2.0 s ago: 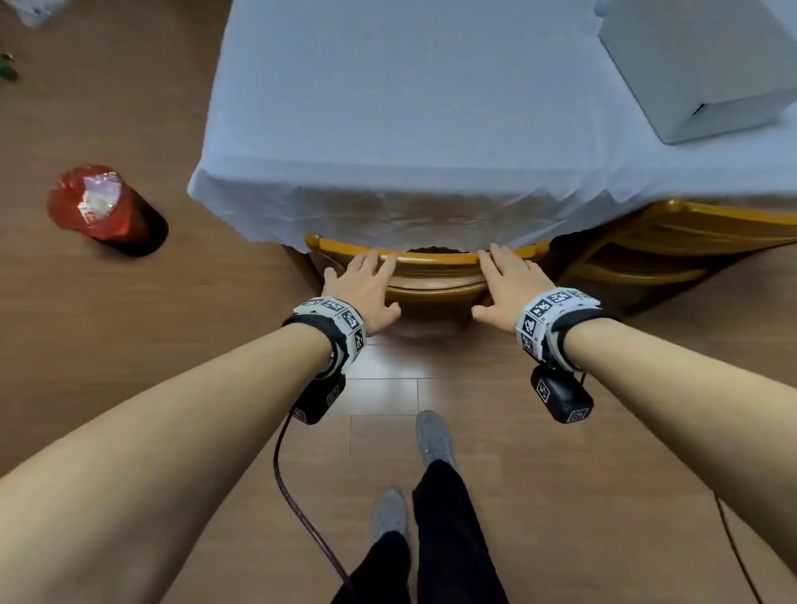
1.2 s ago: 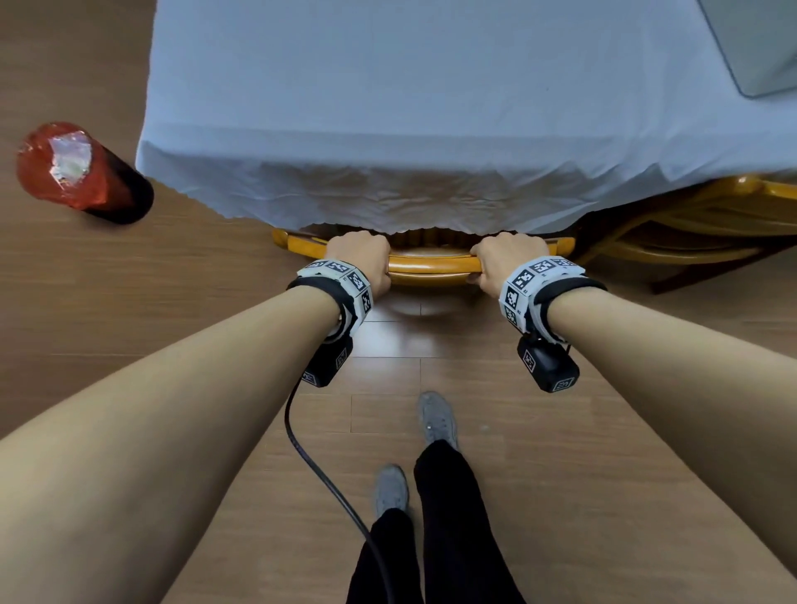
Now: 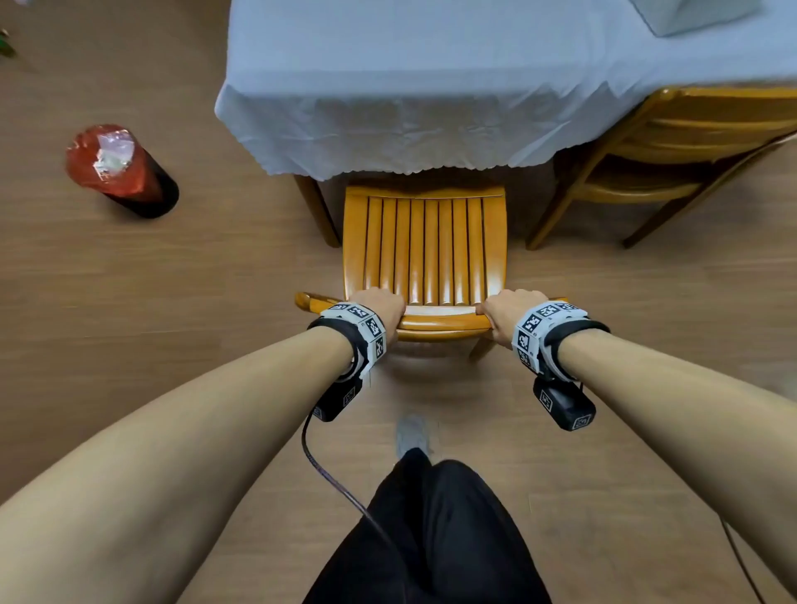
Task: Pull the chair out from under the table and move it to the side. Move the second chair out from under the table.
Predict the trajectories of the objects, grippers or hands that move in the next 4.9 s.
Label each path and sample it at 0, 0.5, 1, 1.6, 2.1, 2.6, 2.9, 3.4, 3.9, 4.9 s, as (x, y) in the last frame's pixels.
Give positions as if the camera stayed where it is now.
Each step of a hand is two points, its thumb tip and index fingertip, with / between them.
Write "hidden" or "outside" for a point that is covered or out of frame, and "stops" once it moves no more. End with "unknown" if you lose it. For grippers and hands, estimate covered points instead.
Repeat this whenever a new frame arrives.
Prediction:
yellow wooden slatted chair: (426, 268) (429, 416) (423, 508) (400, 595) (326, 395) stops
yellow wooden slatted chair: (666, 156) (666, 156) (666, 156) (666, 156) (666, 156) (666, 156) (666, 156) (666, 156) (666, 156) (706, 179)
left hand: (386, 329)/(389, 324) (390, 503)/(390, 494) outside/(388, 597) outside outside/(589, 541) outside outside outside (762, 121)/(756, 81) outside/(795, 111)
right hand: (495, 325)/(486, 322) (516, 489)/(506, 485) (517, 603)/(504, 587) outside outside outside outside outside outside outside

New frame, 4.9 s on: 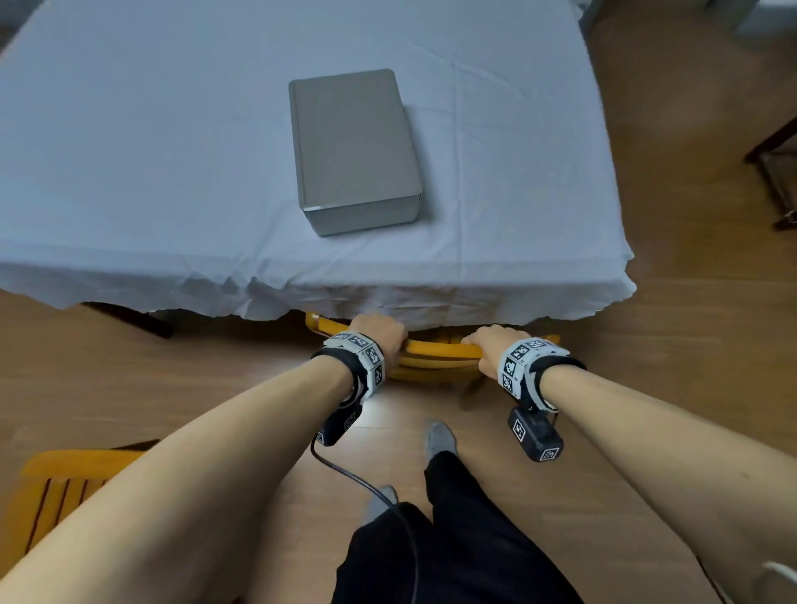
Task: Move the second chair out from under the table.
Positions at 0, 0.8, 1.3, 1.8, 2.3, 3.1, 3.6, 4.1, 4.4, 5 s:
yellow wooden slatted chair: (436, 352) (421, 481) outside outside (398, 466) stops
left hand: (393, 348)/(395, 350) outside outside outside outside outside outside outside outside outside
right hand: (487, 358)/(463, 337) outside outside outside outside outside outside outside outside outside

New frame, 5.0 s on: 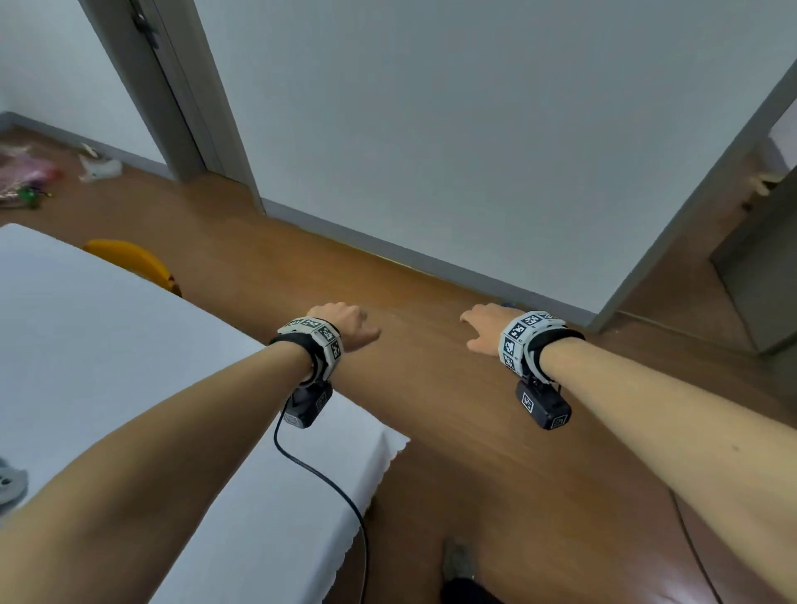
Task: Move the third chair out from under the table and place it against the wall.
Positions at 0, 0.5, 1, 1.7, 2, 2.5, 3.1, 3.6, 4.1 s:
yellow wooden slatted chair: (135, 263) (135, 263) (135, 263) (135, 263) (135, 263) (135, 263) (138, 265) (147, 238) (162, 208)
left hand: (381, 330)/(361, 326) (349, 258)/(334, 265) (322, 203)/(307, 211) (223, 204)/(215, 220) (180, 230)/(174, 245) (162, 251)/(158, 263) (163, 273)/(161, 275) (181, 236)/(181, 241) (199, 206)/(200, 210)
right hand: (470, 339)/(465, 319) (425, 242)/(414, 232) (380, 185)/(369, 182) (251, 181)/(242, 187) (198, 204)/(187, 211) (148, 234)/(125, 245) (136, 257)/(136, 263) (149, 225)/(152, 234) (163, 196)/(168, 200)

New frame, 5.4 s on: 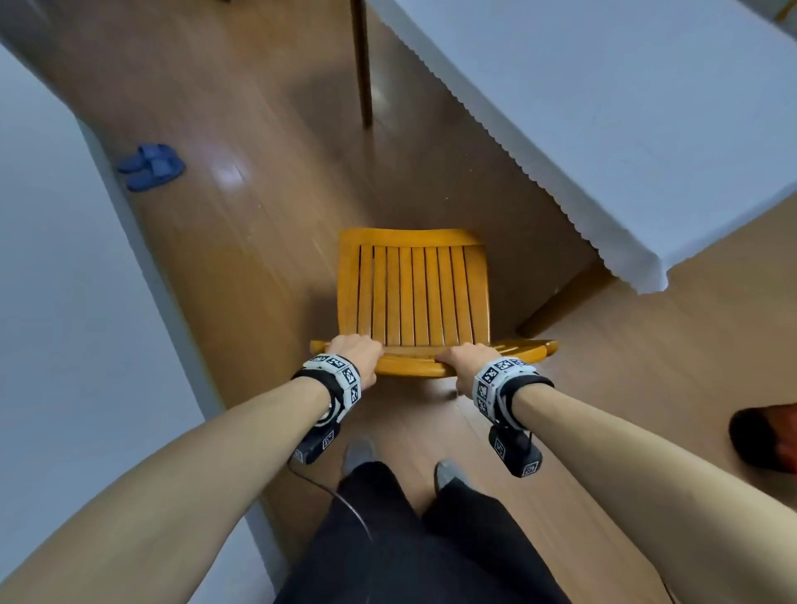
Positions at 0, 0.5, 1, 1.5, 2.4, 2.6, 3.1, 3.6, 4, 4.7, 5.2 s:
yellow wooden slatted chair: (416, 309) (459, 392) (516, 462) (528, 469) (450, 357) (407, 315) (323, 213) (245, 145) (181, 113) (119, 103) (149, 118)
left hand: (368, 367)/(374, 360) (462, 512)/(460, 493) outside outside (467, 440)/(467, 435) (408, 368)/(407, 364) (309, 219)/(313, 221) (236, 107)/(231, 108) (174, 63)/(175, 60) (127, 22)/(132, 25) (179, 42)/(178, 50)
right hand: (460, 380)/(441, 367) (562, 484)/(530, 472) (672, 573)/(630, 563) (696, 572)/(662, 564) (566, 358)/(557, 366) (504, 293)/(489, 300) (382, 149)/(378, 160) (265, 38)/(266, 54) (199, 11)/(202, 6) outside outside/(158, 15)

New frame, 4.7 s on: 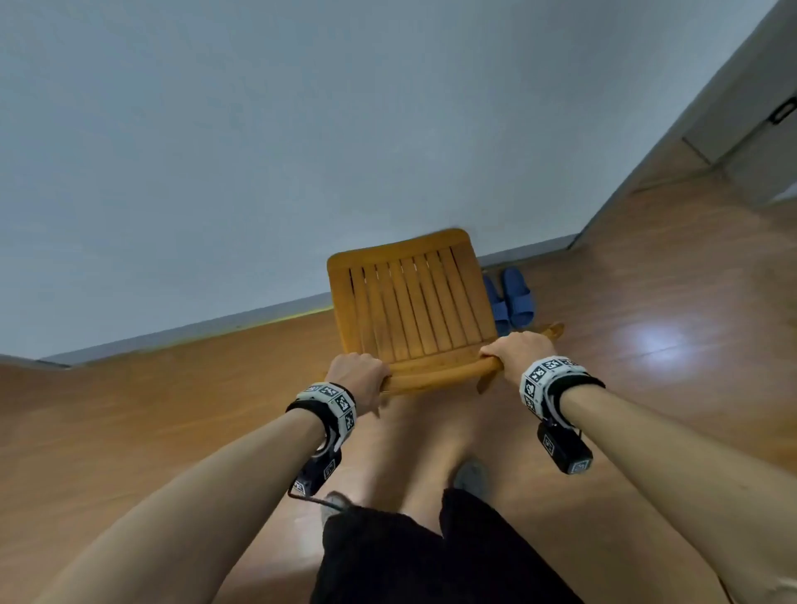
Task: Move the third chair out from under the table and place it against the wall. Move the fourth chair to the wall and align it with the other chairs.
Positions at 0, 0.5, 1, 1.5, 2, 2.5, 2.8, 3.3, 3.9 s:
yellow wooden slatted chair: (417, 318) (425, 340) (416, 339) (416, 339) hidden hidden hidden hidden hidden
left hand: (377, 383)/(377, 388) (396, 435)/(405, 424) (339, 433)/(339, 418) outside outside outside unknown
right hand: (506, 363)/(487, 365) (515, 417)/(493, 404) (413, 386)/(413, 356) outside outside outside outside unknown

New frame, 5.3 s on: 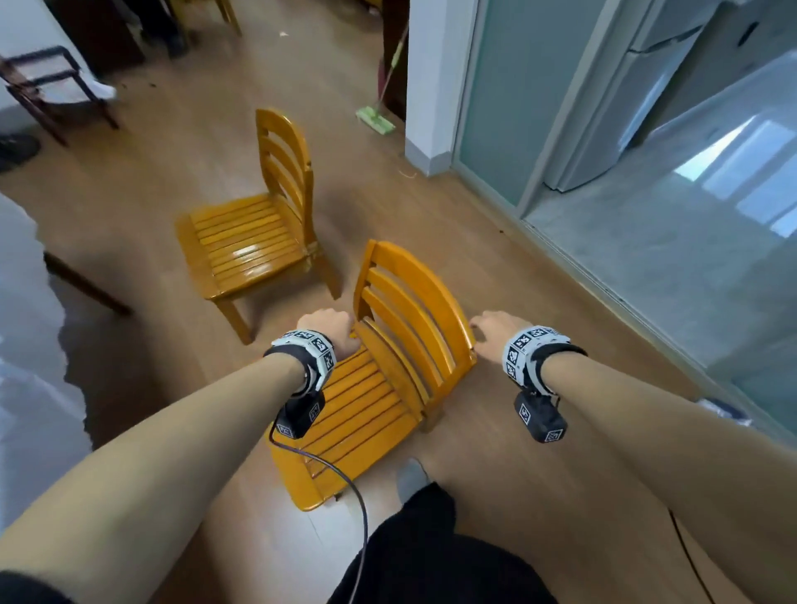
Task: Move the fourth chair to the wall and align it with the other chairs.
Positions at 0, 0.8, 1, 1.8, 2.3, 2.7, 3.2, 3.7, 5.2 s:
yellow wooden slatted chair: (374, 380) (374, 380) (374, 380) (374, 380) (374, 380) (357, 373) (333, 380) (303, 408) outside
left hand: (361, 338)/(349, 321) (358, 314)/(337, 320) (393, 332)/(371, 344) (449, 305)/(428, 321) (464, 295)/(449, 309) (457, 324)/(452, 325) (398, 340)/(396, 341) (349, 338)/(348, 344) outside
right hand: (478, 344)/(470, 325) (404, 257)/(388, 261) (409, 266)/(394, 272) (417, 246)/(400, 257) (412, 242)/(396, 258) (408, 266)/(406, 278) (352, 270)/(350, 282) (272, 299)/(279, 309) outside

